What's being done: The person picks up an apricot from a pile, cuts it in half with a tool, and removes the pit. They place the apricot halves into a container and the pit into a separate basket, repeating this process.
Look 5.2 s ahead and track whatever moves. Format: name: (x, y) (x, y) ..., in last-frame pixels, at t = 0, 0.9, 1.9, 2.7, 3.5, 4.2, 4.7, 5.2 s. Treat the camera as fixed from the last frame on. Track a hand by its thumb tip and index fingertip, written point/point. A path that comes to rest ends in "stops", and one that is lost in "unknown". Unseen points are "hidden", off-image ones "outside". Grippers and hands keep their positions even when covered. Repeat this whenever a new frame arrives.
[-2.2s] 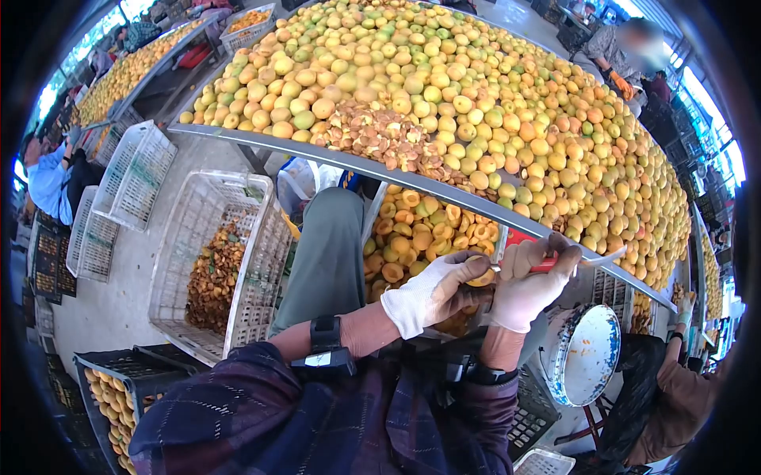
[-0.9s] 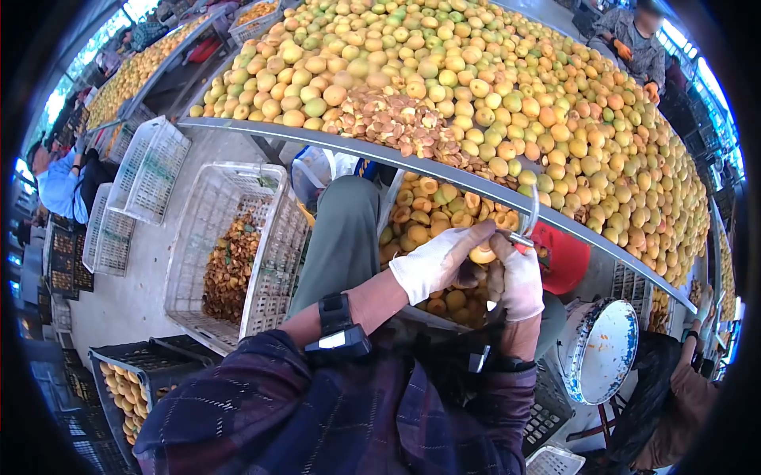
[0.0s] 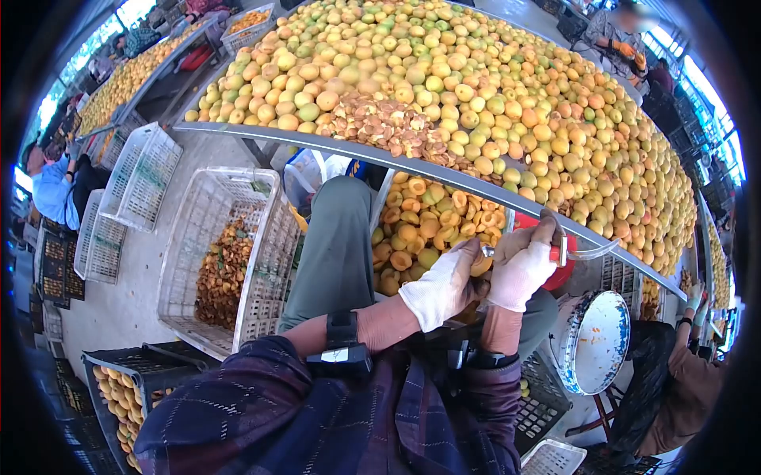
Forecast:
red-handled curved pitting knife: (556, 253) (526, 244) (495, 259) (480, 272) (467, 272) (462, 270) (464, 273) (456, 271)
orange-yellow apricot: (480, 262) (500, 231) hidden hidden hidden hidden hidden hidden
left hand: (473, 236)/(488, 246) (487, 237)/(485, 235) (481, 144)/(491, 136) (500, 187)/(516, 185) (567, 199)/(564, 197) (544, 167)/(549, 156) (582, 229)/(594, 220) (514, 139)/(519, 126)
right hand: (552, 220)/(541, 211) (503, 235)/(501, 234) (478, 258)/(479, 251) (465, 272)/(464, 269) (450, 273)/(451, 271) (447, 270)/(447, 266) (446, 271)/(448, 266) (440, 274)/(441, 269)

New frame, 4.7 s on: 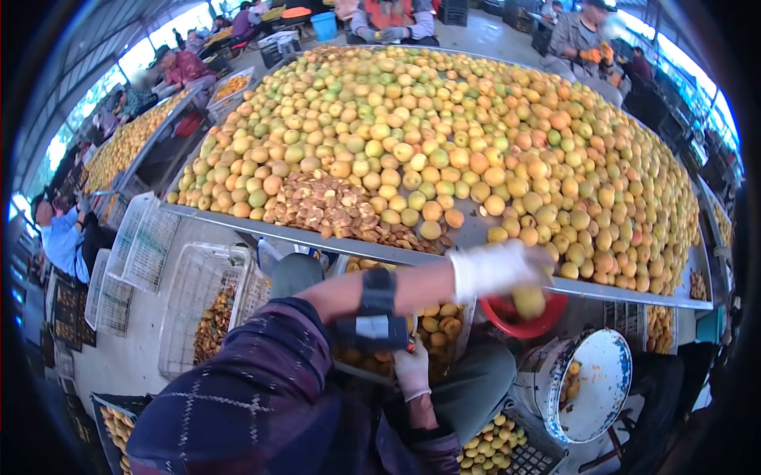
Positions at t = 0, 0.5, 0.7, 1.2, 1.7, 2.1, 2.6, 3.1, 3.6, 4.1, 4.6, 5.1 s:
red-handled curved pitting knife: (411, 342) (406, 339) (404, 337) (407, 341) (404, 345) (403, 341) (399, 341) (411, 343) (405, 342) (404, 341) (401, 344) (516, 336)
left hand: (529, 289)/(547, 274) (460, 192)/(466, 175) (463, 199)/(471, 187) (500, 216)/(499, 203) (499, 250)/(501, 247) (435, 187)/(428, 179) (441, 201)/(456, 183) (479, 223)/(489, 209) (408, 216)/(410, 207) (428, 195)/(436, 188) (498, 251)/(501, 237) (457, 274)/(487, 252)
right hand: (392, 342)/(394, 336) (389, 344)/(392, 339) (389, 343)/(391, 335) (390, 343)/(393, 339) (388, 341)/(390, 335) (387, 344)/(390, 340) (385, 342)/(388, 338) (393, 346)/(397, 341) (388, 345)/(392, 342) (388, 344)/(392, 339) (387, 344)/(392, 338) (486, 320)/(479, 326)

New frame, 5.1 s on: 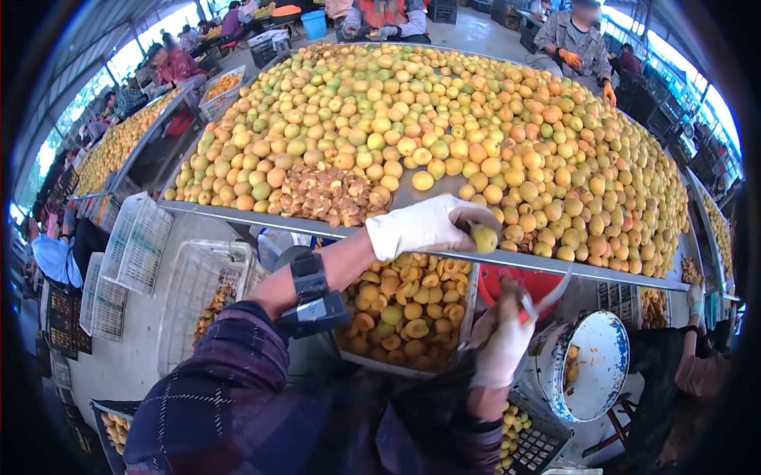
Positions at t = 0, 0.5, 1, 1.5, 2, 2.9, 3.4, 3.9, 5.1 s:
red-handled curved pitting knife: (527, 309) (462, 295) (434, 304) (434, 330) (441, 333) (442, 346) (517, 338) (500, 311) (491, 279)
yellow-green apricot: (484, 239) (428, 254) (410, 281) (410, 308) (422, 311) (415, 322) (424, 327) (422, 325) (414, 302)
left hand: (470, 253)/(495, 232) (419, 261)/(450, 243) (392, 282)/(430, 265) (407, 320)/(433, 294) (422, 330)/(438, 304) (406, 342)/(425, 317) (419, 308)/(440, 322) (413, 308)/(431, 318) (417, 299)/(431, 295)
right hand: (499, 296)/(492, 302) (459, 286)/(430, 295) (420, 313)/(429, 300) (419, 335)/(427, 322) (423, 336)/(426, 328) (424, 354)/(430, 348) (551, 328)/(506, 297) (534, 292)/(501, 270) (490, 257)/(466, 253)

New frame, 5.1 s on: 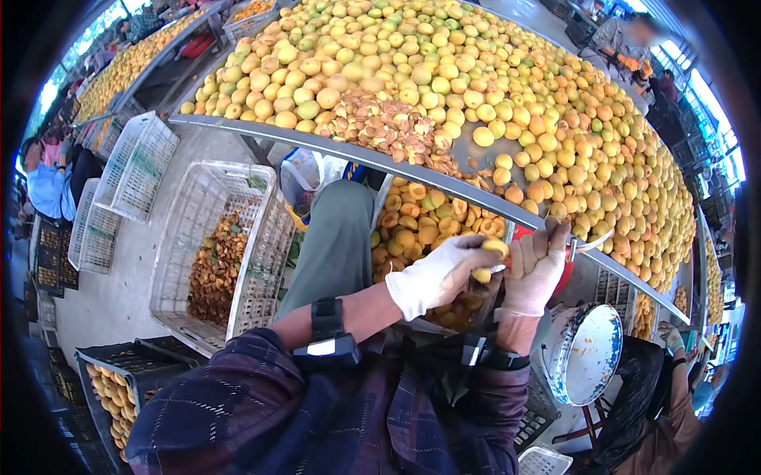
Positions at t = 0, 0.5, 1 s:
red-handled curved pitting knife: (566, 249) (512, 241) (585, 288)
yellow-green apricot: (489, 258) (480, 240) (488, 257)
left hand: (497, 255)/(502, 253) (480, 235)/(489, 237) (481, 233)/(499, 257)
right hand: (570, 229)/(547, 219) (497, 235)/(494, 230) (588, 249)/(576, 230)

